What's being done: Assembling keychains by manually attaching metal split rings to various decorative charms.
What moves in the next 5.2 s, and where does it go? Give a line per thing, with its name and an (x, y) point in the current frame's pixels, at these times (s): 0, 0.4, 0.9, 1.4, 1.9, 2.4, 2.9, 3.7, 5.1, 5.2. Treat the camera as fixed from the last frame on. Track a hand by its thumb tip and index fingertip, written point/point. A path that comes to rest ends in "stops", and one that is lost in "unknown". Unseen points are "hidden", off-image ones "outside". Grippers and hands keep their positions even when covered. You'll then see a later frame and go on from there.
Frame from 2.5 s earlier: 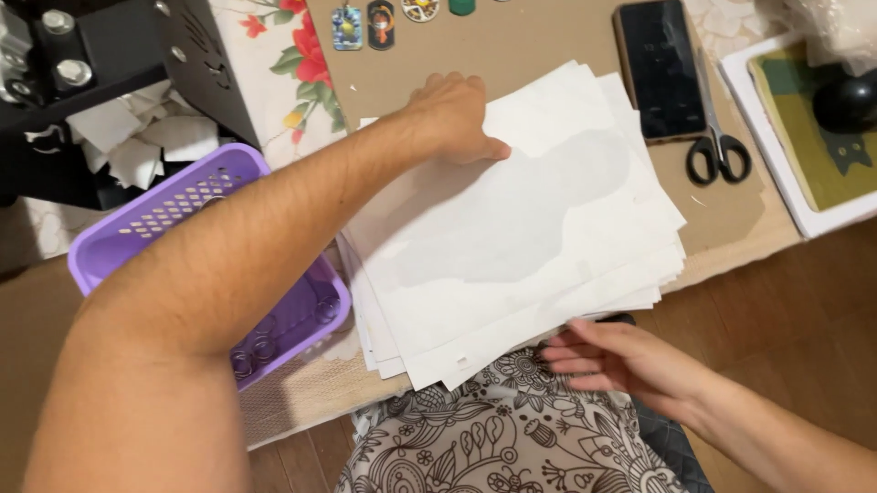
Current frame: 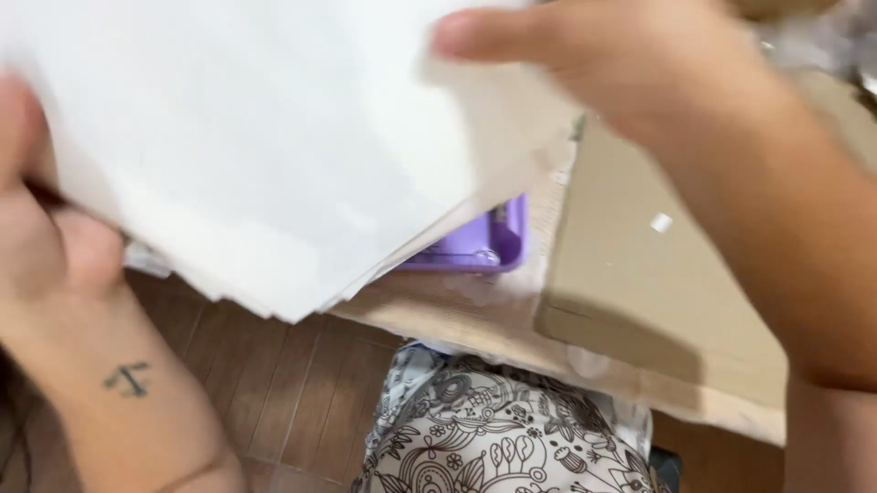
stack of white paper sheets: (274, 130) (109, 231) (187, 189) (283, 167) stops
purple plastic basket: (445, 226) (445, 226) (445, 226) (445, 226) (427, 174) (514, 210) (655, 235) (666, 234) stops
round yellow and blue charm: hidden (417, 207) (417, 207) (417, 207) (417, 207) (417, 207) (417, 207) (583, 255) (643, 235) (641, 240)
left hand: (15, 104)/(28, 64) (56, 301)/(56, 284) (138, 227)/(112, 218) (231, 195)/(160, 206) (371, 186)/(359, 161) (449, 208)/(441, 189) (588, 205)/(587, 199) (597, 243)/(615, 236) (676, 242)/(678, 227) (674, 247)/(678, 240)
right hand: (436, 50)/(495, 10) (189, 167)/(192, 156) (429, 194)/(418, 160) (594, 361)/(576, 345) (696, 233)/(691, 216) (726, 194)/(726, 183) (790, 167)/(790, 164) (762, 188)/(776, 184) (672, 249)/(683, 229) (674, 247)/(682, 230)

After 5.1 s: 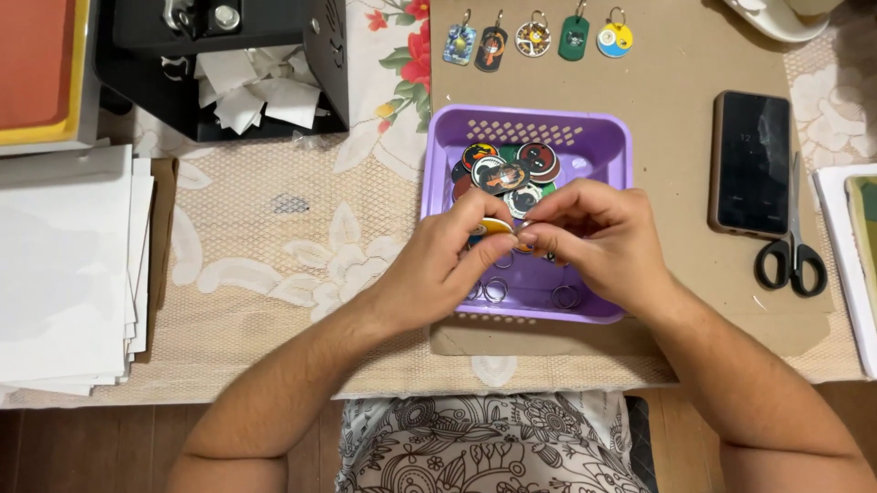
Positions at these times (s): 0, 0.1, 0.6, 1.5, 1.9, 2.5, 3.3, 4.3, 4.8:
round yellow and blue charm: (492, 227) (490, 234) (481, 248) (500, 244) (502, 245) (497, 257) (495, 238) (506, 241) (517, 245)
metal split ring: (522, 236) (525, 239) (507, 240) (528, 246) (529, 248) (523, 264) (521, 242) (523, 236) (530, 236)
left hand: (511, 237)/(513, 217) (511, 244)/(515, 233) (510, 253)/(505, 245) (506, 251)/(522, 240) (506, 252)/(522, 238) (504, 269)/(513, 256) (509, 247)/(512, 236) (512, 249)/(516, 241) (510, 252)/(522, 256)
right hand: (523, 234)/(529, 210) (523, 233)/(526, 212) (515, 241)/(503, 223) (530, 243)/(533, 241) (536, 249)/(534, 245) (533, 260)/(530, 259) (530, 233)/(520, 218) (522, 228)/(519, 215) (533, 232)/(536, 230)

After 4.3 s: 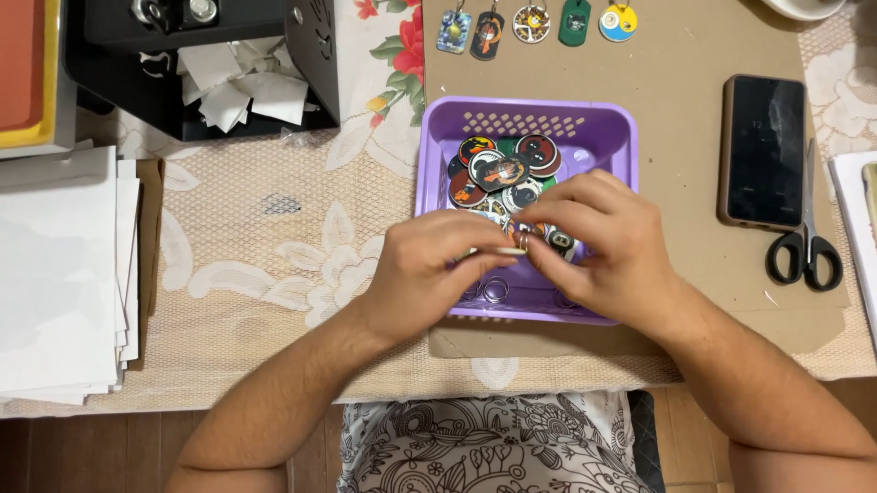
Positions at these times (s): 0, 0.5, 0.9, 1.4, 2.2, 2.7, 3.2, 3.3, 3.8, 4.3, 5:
round yellow and blue charm: (502, 251) (513, 254) (647, 36) (643, 33) (636, 27) stops
white rectangular charm with blue figure: (460, 223) (460, 223) (460, 223) (460, 223) (460, 223) (467, 237) (466, 221) (457, 218) (416, 213) (437, 211) (443, 214)
left hand: (511, 254)/(515, 246) (508, 257)/(521, 262) (482, 216)/(489, 203) (469, 206)/(479, 197) (467, 210)/(483, 213) (464, 199)/(473, 193) (497, 233)/(469, 197) (487, 215)/(465, 205) (459, 195)/(458, 180) (449, 190)/(468, 184) (453, 193)/(472, 187)
right hand: (521, 230)/(517, 217) (532, 234)/(536, 232) (662, 7)/(673, 26) unknown

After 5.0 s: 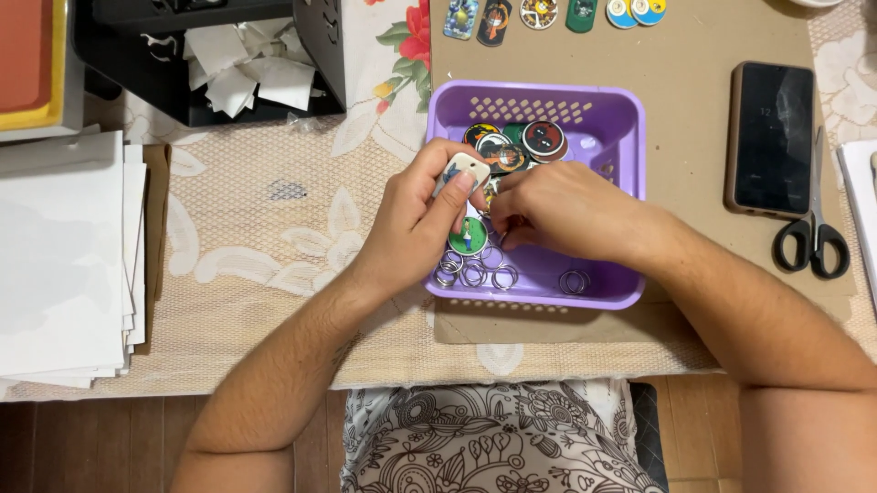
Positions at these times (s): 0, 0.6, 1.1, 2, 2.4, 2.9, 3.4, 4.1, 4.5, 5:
white rectangular charm with blue figure: (462, 177) (456, 190) (465, 192) (469, 201) (469, 205) (462, 215) (469, 196) (478, 199) (483, 199) (498, 201)
metal split ring: (496, 233) (496, 184) (500, 190) (498, 195) (496, 199) (486, 207) (491, 187) (498, 193) (498, 198) (508, 187)
left hand: (465, 170)/(483, 165) (502, 205)/(484, 187) (486, 203)/(493, 181) (474, 206)/(479, 182) (477, 209)/(480, 190) (477, 226)/(463, 210) (487, 195)/(484, 187) (494, 202)/(492, 196) (493, 198)/(487, 189) (492, 214)/(497, 206)
right hand: (507, 246)/(508, 232) (499, 190)/(499, 157) (504, 179)/(505, 170) (506, 187)/(509, 187) (503, 192)/(504, 195) (497, 199)/(497, 204) (499, 178)/(488, 167) (512, 174)/(506, 179) (507, 179)/(501, 183) (512, 180)/(519, 187)

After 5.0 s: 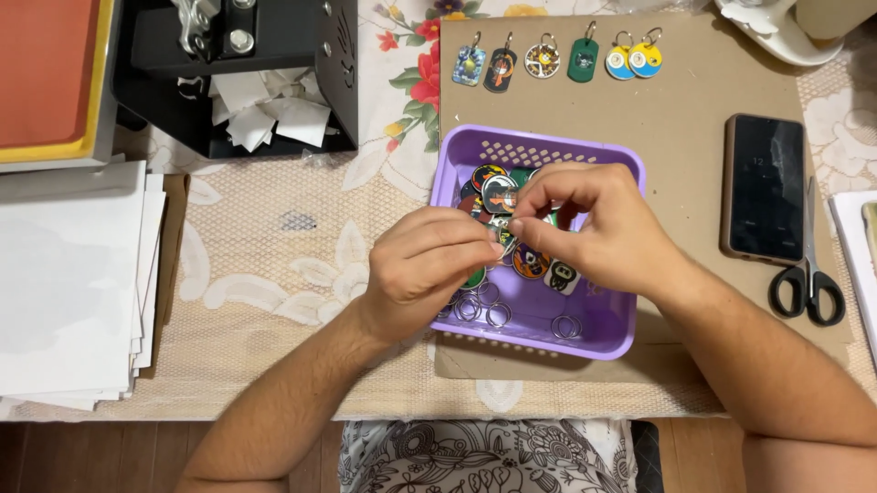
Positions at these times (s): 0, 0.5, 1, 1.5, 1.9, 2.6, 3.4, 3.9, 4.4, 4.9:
white rectangular charm with blue figure: (500, 242) (579, 93) (525, 87) stops
round green charm with white rim: (473, 275) (473, 275) (473, 275) (473, 275) (473, 275) (475, 275) (527, 226) (531, 209) (532, 204) (523, 212)
metal split ring: (510, 229) (589, 66) (532, 59) (533, 68) stops
metal split ring: hidden hidden hidden hidden hidden hidden (531, 220) (537, 212) (537, 210) (543, 207)
left hand: (494, 256)/(499, 248) (467, 208)/(471, 198) (463, 202)/(467, 195) (473, 210)/(480, 205) (471, 218)/(479, 217) (459, 287)/(467, 250) (522, 227)/(530, 214) (503, 207)/(513, 191) (522, 202)/(525, 189) (523, 205)/(533, 197)
right hand: (514, 222)/(520, 228) (589, 64)/(595, 68) (537, 55)/(537, 43) (548, 283)/(536, 283) (500, 271)/(500, 263) (519, 280)/(525, 273) (534, 212)/(533, 205) (536, 207)/(538, 195) (536, 207)/(536, 195) (547, 200)/(549, 189)

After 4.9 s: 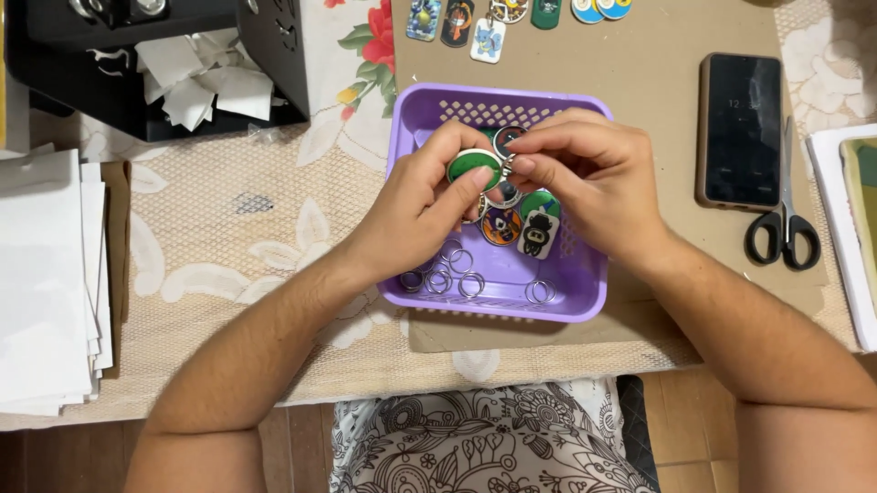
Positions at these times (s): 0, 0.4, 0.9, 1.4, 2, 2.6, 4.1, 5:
round green charm with white rim: (474, 170) (482, 178) (482, 181) (483, 183) (483, 184) (483, 186) (484, 190) (496, 205)
metal split ring: (508, 166) (512, 173) (507, 179) (506, 179) (508, 180) (510, 187) (514, 191) (507, 200)
left hand: (485, 165)/(495, 155) (494, 181)/(495, 165) (489, 180)/(501, 166) (489, 180)/(502, 169) (490, 183)/(500, 169) (490, 190)/(494, 171) (497, 195)/(502, 174) (501, 215)/(487, 208)
right hand: (512, 158)/(513, 146) (512, 168)/(514, 152) (508, 177)/(511, 162) (508, 178)/(513, 167) (511, 178)/(517, 168) (510, 181)/(512, 168) (513, 182)/(515, 173) (509, 188)/(513, 189)

